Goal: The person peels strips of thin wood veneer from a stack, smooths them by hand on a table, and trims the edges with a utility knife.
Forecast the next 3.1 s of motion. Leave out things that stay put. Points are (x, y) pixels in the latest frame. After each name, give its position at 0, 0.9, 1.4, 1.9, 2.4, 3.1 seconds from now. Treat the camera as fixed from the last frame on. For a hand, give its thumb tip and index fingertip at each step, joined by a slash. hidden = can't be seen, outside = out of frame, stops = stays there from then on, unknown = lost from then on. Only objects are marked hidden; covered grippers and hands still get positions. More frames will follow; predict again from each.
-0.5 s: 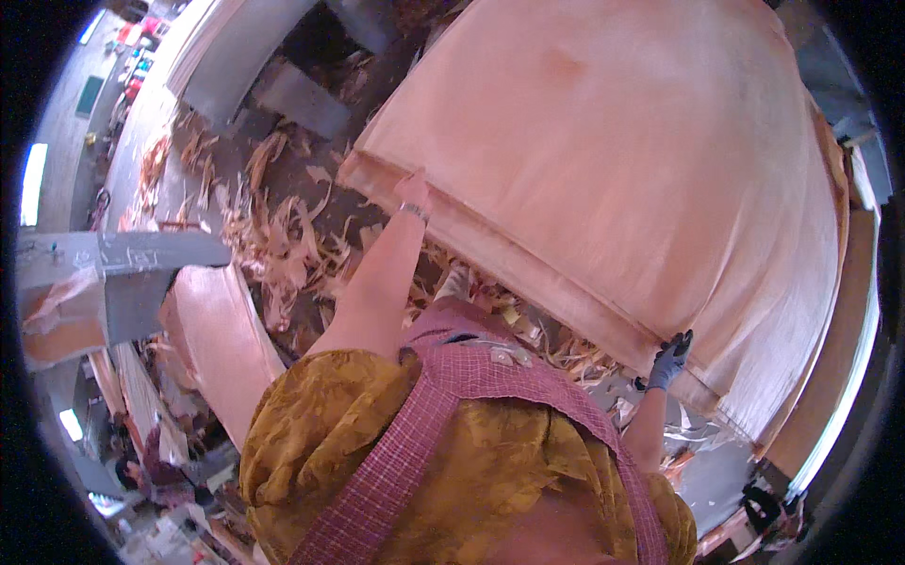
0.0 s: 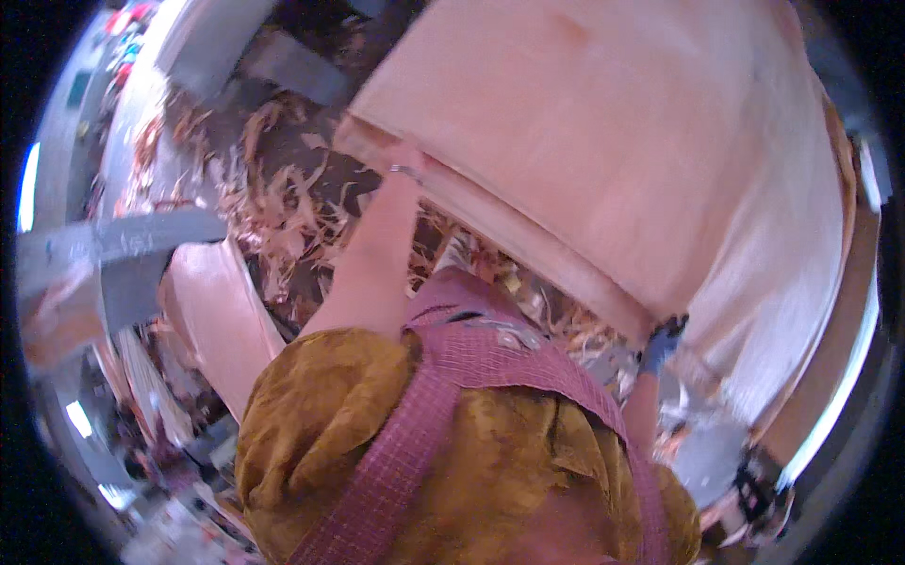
large thin wood veneer sheet: (594, 120) (623, 142) (668, 99) (651, 68) stops
left hand: (407, 134)/(411, 138) (403, 126)/(405, 136) (420, 131)/(402, 127) (513, 201)/(517, 170) (528, 192)/(521, 168) (471, 195)/(465, 198)
right hand: (671, 321)/(684, 315) (672, 317)/(682, 316) (665, 337)/(684, 347) (638, 433)/(637, 438) (620, 398)/(617, 393) (446, 282)/(437, 290)

